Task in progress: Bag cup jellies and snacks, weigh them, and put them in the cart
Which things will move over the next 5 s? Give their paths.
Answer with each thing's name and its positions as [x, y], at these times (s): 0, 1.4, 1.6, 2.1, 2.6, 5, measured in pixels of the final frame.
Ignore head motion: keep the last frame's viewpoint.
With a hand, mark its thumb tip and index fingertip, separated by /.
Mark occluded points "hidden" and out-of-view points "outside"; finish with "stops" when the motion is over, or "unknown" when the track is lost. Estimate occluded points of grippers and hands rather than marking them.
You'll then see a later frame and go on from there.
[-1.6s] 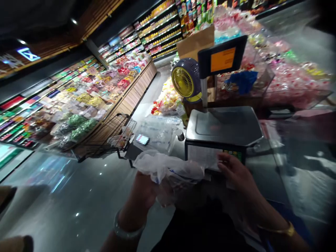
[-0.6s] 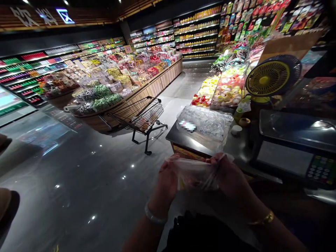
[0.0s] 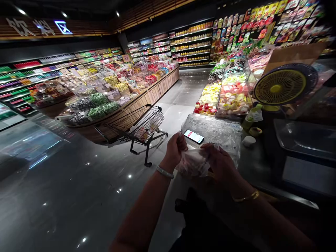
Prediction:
clear plastic bag of cup jellies: [193, 162] [182, 132] [180, 132] [187, 136] [187, 138] hidden
left hand: [183, 133]/[179, 143] [190, 125]/[189, 129] [189, 123]/[189, 128] [186, 131]/[190, 130] [187, 132]/[190, 129] unknown
right hand: [211, 145]/[206, 148] [191, 126]/[190, 128] [187, 127]/[188, 131] [191, 128]/[189, 128] [193, 132]/[192, 134] unknown

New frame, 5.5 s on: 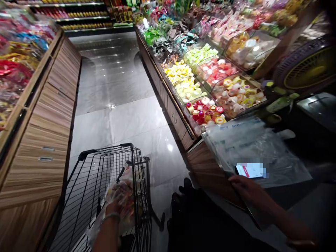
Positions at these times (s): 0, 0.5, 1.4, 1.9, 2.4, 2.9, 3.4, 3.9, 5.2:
clear plastic bag with blue print: hidden hidden [264, 135] [262, 139] [272, 111] [218, 105] [176, 84] [152, 90] [139, 56]
right hand: [233, 183]/[228, 180] [227, 141]/[231, 137] [245, 147]/[243, 142] [243, 167]/[240, 151] [244, 162]/[240, 149] [253, 102]/[231, 103] [186, 93]/[181, 99] [160, 85]/[159, 95] unknown

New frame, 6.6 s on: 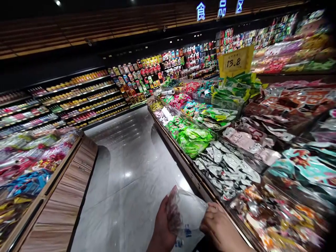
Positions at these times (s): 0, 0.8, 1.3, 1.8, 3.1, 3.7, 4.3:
clear plastic bag with blue print: [186, 213] [162, 129] [158, 116] [162, 113] [163, 113] [163, 112] [166, 109]
green-edged snack packet: hidden hidden [174, 118] [166, 112] [164, 113] hidden hidden
green-edged snack packet: hidden hidden hidden hidden [178, 109] [168, 116] hidden
left hand: [173, 195]/[178, 190] [156, 124]/[158, 122] [155, 113]/[158, 113] [160, 110]/[163, 111] [161, 111]/[164, 110] [161, 110]/[164, 110] [163, 107]/[166, 107]
right hand: [202, 226]/[201, 232] [179, 124]/[179, 128] [175, 116]/[176, 118] [169, 110]/[169, 112] [178, 108]/[179, 110] [171, 112]/[172, 117] [178, 114]/[179, 116]

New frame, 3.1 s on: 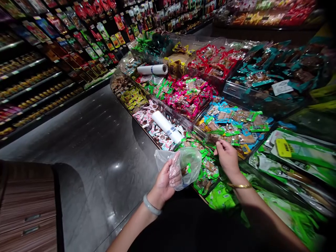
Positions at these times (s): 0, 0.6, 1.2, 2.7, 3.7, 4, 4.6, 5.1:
clear plastic bag with blue print: [183, 168] [187, 171] [196, 168] [202, 161] [200, 162] [201, 162] [200, 162] [198, 163]
green-edged snack packet: [211, 139] [195, 167] hidden hidden hidden hidden hidden hidden
green-edged snack packet: hidden hidden hidden hidden [222, 156] [222, 159] [214, 153] hidden
left hand: [173, 160]/[179, 154] [176, 161]/[181, 159] [182, 156]/[189, 152] [192, 151]/[195, 145] [189, 152]/[193, 146] stops
right hand: [216, 143]/[213, 140] [203, 161]/[205, 168] [203, 142]/[204, 145] [235, 164]/[235, 166] [231, 162]/[228, 157] [228, 163]/[228, 161] [229, 158]/[224, 155] [220, 138]/[216, 138]

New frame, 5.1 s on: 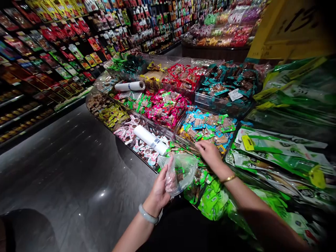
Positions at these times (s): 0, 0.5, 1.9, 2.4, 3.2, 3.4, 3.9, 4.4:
blue-edged snack packet: hidden [202, 122] [179, 171] [179, 171] hidden hidden hidden hidden
blue-edged snack packet: hidden hidden [201, 130] [201, 126] [183, 166] [179, 170] [178, 170] hidden
green-edged snack packet: hidden hidden hidden hidden hidden hidden [194, 135] [193, 152]
right hand: [197, 144]/[195, 145] [203, 124]/[205, 126] [200, 130]/[202, 134] [199, 123]/[203, 129] [186, 167]/[189, 171] [187, 160]/[192, 165] [196, 136]/[197, 135] [204, 151]/[202, 152]

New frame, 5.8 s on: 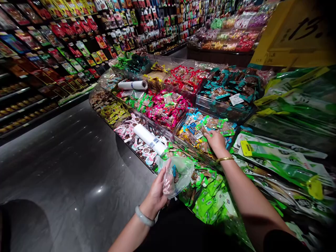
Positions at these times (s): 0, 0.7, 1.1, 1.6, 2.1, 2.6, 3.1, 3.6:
green-edged snack packet: [206, 131] [179, 173] hidden hidden hidden hidden hidden hidden
green-edged snack packet: hidden hidden hidden [208, 139] [199, 146] [176, 171] hidden hidden
green-edged snack packet: hidden hidden hidden hidden hidden hidden [206, 138] [214, 142]
right hand: [206, 134]/[208, 132] [182, 171]/[178, 172] [205, 144]/[202, 144] [209, 138]/[210, 141] [207, 143]/[207, 143] [179, 167]/[181, 169] [205, 141]/[206, 135] [217, 138]/[217, 140]

